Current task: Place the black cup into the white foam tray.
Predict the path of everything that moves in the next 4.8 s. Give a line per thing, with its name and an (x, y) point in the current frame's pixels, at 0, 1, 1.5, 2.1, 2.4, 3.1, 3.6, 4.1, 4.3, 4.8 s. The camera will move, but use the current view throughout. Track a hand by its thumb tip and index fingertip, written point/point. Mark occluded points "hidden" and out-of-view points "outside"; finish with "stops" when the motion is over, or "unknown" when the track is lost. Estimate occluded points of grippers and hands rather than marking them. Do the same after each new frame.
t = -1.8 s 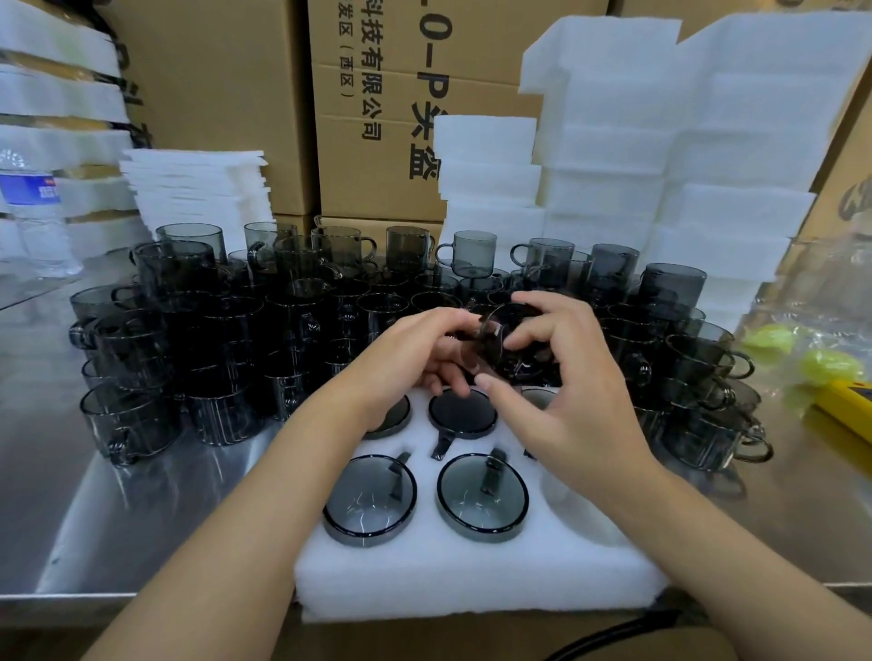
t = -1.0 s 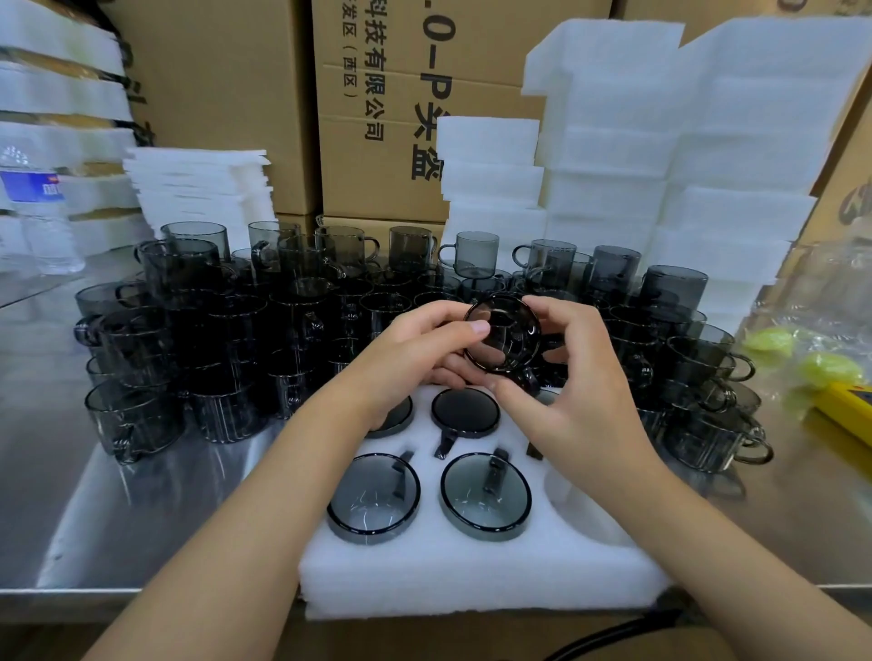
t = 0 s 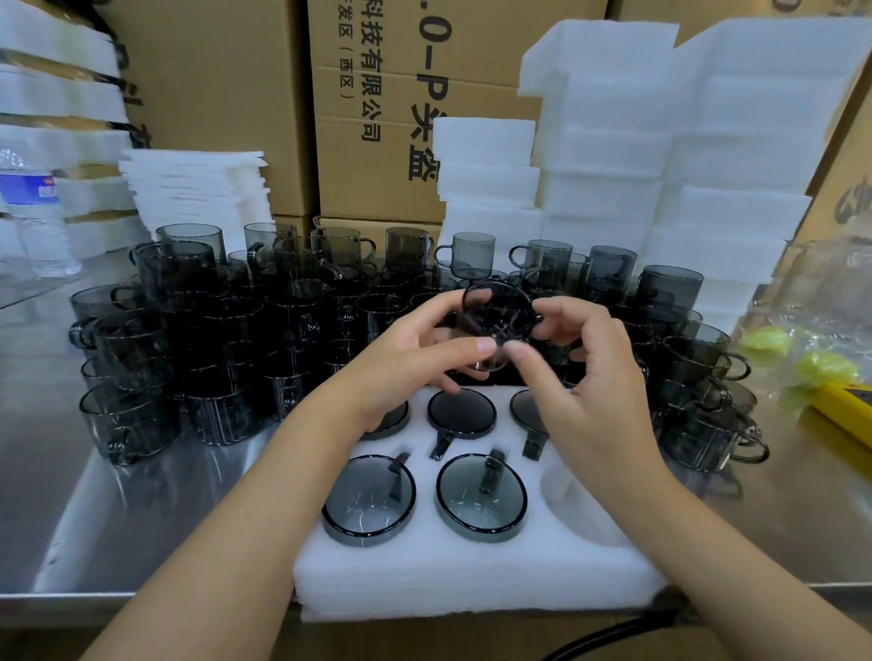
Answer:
smoky black glass cup: (496, 322) (596, 418) (602, 478) (595, 485) (599, 492) (583, 488) (587, 492) stops
left hand: (488, 341)/(499, 290) (501, 392)/(503, 320) (489, 386)/(502, 332) (489, 379)/(503, 333) (489, 378)/(506, 334) (485, 370)/(505, 342) (517, 486)/(549, 428) (631, 592)/(580, 423) (629, 606)/(586, 419) (644, 514)/(540, 395)
right hand: (510, 346)/(531, 304) (598, 406)/(576, 366) (591, 517)/(582, 431) (582, 535)/(568, 446) (604, 543)/(568, 453) (536, 502)/(581, 475) (540, 503)/(564, 463) (568, 532)/(546, 452) (572, 529)/(545, 456) (556, 504)/(563, 464)

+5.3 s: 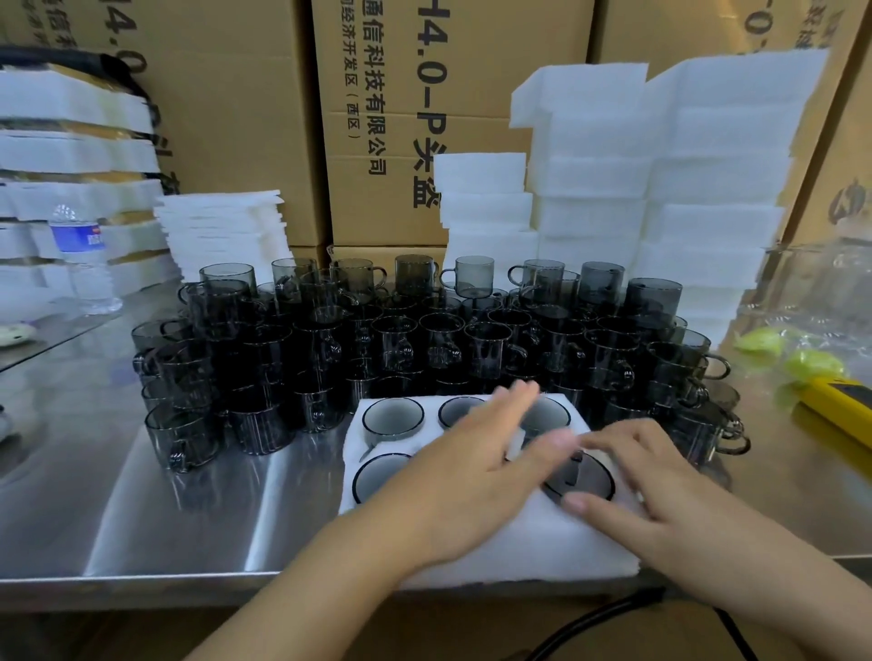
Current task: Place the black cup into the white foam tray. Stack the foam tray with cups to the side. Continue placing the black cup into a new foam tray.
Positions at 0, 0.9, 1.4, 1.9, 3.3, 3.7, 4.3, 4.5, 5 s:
smoky black glass cup: (578, 477) (434, 104) (366, 158) (378, 250) hidden hidden hidden hidden hidden
white foam tray filled with cups: (480, 496) (345, 113) (322, 170) (353, 263) (359, 272) stops
white six-slot foam tray: (480, 173) (480, 173) (480, 173) (480, 173) (406, 87) (429, 220) (461, 416) (472, 479) (473, 484)
left hand: (579, 435)/(537, 368) (268, 111)/(277, 112) (276, 165)/(281, 166) (269, 235)/(282, 234) outside/(293, 33) unknown
right hand: (572, 503)/(550, 432) (414, 173)/(437, 133) (356, 190)/(384, 180) (386, 268)/(392, 258) (490, 178)/(482, 130) unknown

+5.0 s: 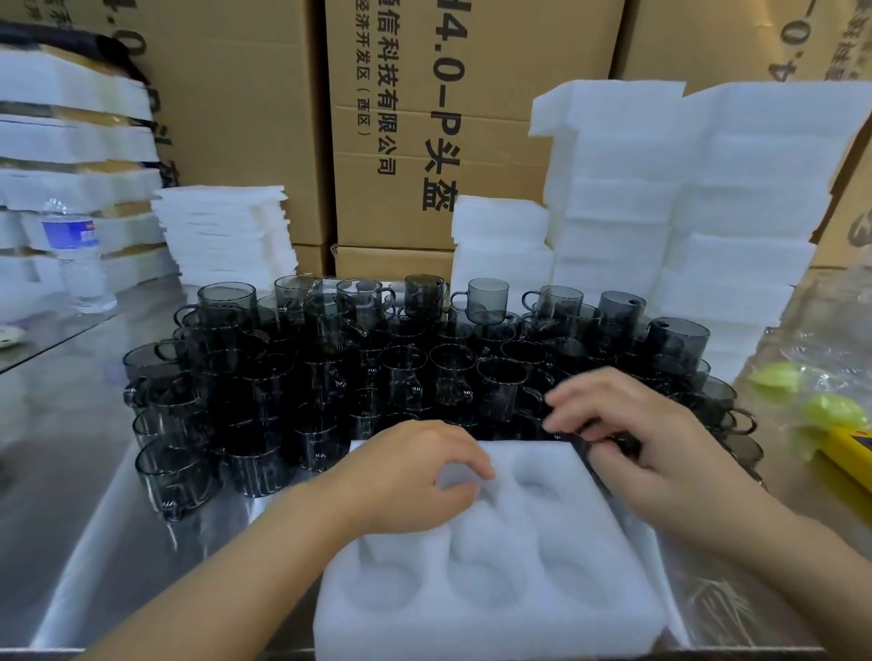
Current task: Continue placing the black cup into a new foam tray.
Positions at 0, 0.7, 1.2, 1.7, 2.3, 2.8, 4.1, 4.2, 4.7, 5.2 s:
smoky black glass cup: (364, 307) (349, 313) (411, 311) (426, 383) (416, 397) (398, 461) (389, 484) stops
left hand: (475, 479)/(498, 470) (468, 474)/(486, 468) (436, 427)/(469, 414) (396, 372)/(427, 361) (400, 395)/(419, 370) (335, 373)/(363, 351) (382, 451)/(416, 410) (383, 449)/(412, 406) (370, 433)/(398, 404) (365, 442)/(400, 409)
right hand: (597, 448)/(543, 447) (335, 329)/(333, 314) (408, 327)/(414, 330) (388, 400)/(429, 333) (377, 423)/(410, 336) (385, 459)/(357, 409) (372, 483)/(363, 449) (374, 490)/(359, 452) (463, 364)/(453, 350) (497, 389)/(505, 382)

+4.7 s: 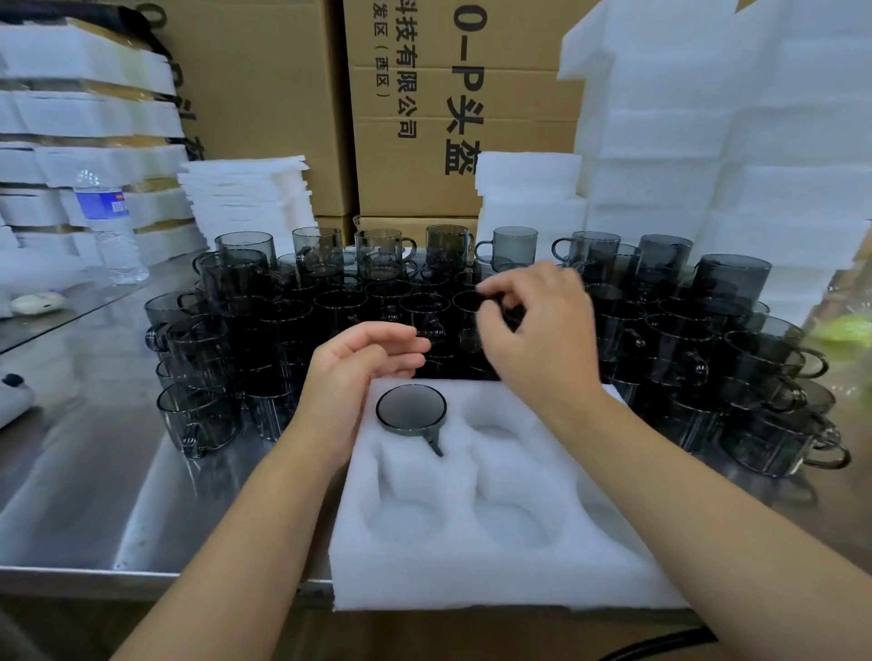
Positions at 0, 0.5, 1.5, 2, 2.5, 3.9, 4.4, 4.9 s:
smoky black glass cup: (531, 327) (535, 329) (441, 326) (435, 325) (448, 341) (503, 399) (509, 403) (504, 408)
left hand: (389, 370)/(418, 338) (384, 379)/(420, 344) (433, 357)/(432, 322) (407, 333)/(427, 303) (416, 333)/(423, 292) (431, 364)/(445, 350) stops
right hand: (487, 296)/(477, 284) (525, 331)/(534, 326) (422, 353)/(449, 309) (419, 366)/(432, 272) (405, 365)/(437, 269) (500, 410)/(478, 354) (498, 414)/(467, 358) (485, 421)/(462, 378)

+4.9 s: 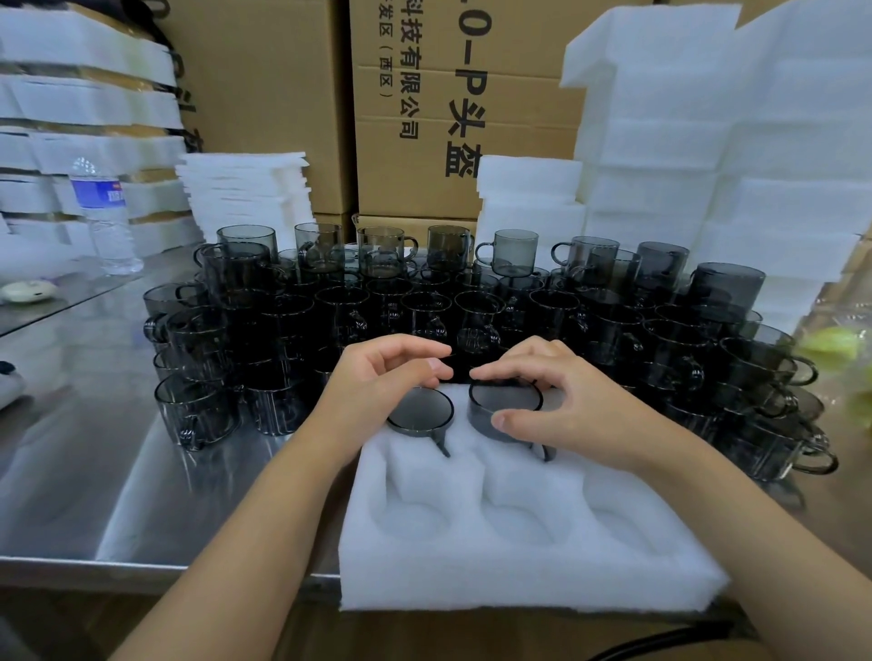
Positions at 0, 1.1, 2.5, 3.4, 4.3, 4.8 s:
smoky black glass cup: (505, 408) (503, 414) (509, 425) stops
smoky black glass cup: hidden hidden (544, 376) (555, 340) (471, 349) (476, 361)
left hand: (430, 363)/(449, 352) (429, 364)/(448, 354) (432, 377)/(443, 353) (434, 394)/(454, 374) (455, 393)/(427, 378) (440, 399)/(440, 396)
right hand: (486, 420)/(464, 376) (492, 439)/(459, 398) (556, 386)/(544, 408) (581, 324)/(588, 350) (466, 389)/(478, 322) (459, 400)/(486, 302)

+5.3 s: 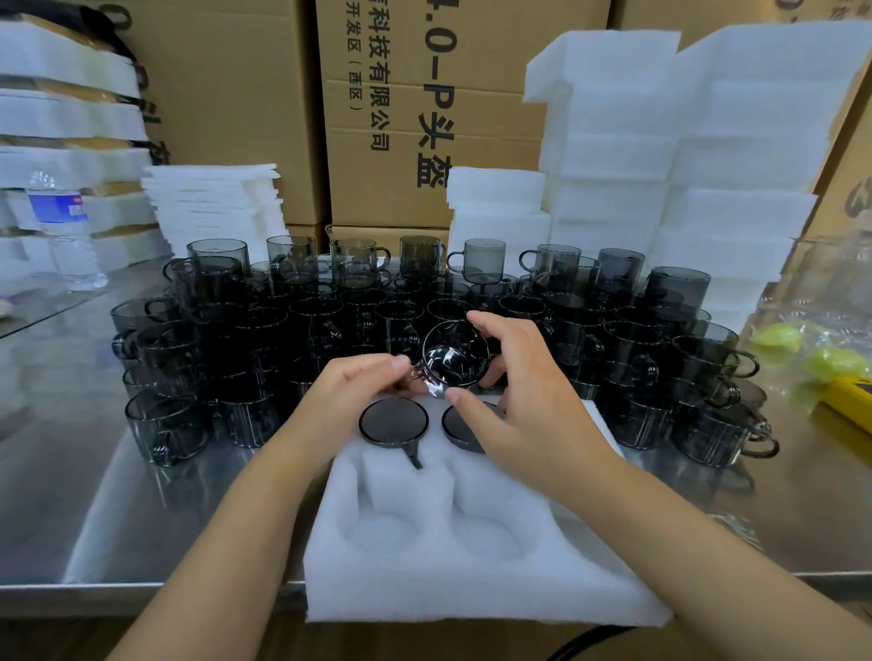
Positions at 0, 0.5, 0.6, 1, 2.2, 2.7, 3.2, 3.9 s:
white six-slot foam tray: (484, 510) (484, 510) (484, 510) (484, 510) (484, 510) (484, 510) (511, 510) (509, 511)
smoky black glass cup: (454, 356) (449, 354) (449, 358) (459, 361) (561, 426) (558, 425) (566, 423) hidden
left hand: (406, 362)/(424, 391) (424, 405)/(433, 407) (431, 408)/(435, 405) (433, 413)/(444, 410) (418, 393)/(436, 394) (422, 393)/(437, 394) (390, 412)/(434, 384) (327, 366)/(367, 362)
right hand: (446, 389)/(461, 311) (433, 401)/(451, 313) (424, 405)/(451, 312) (432, 390)/(458, 318) (565, 443)/(525, 397) (543, 445)/(518, 409) (547, 437)/(523, 404) (415, 371)/(424, 392)

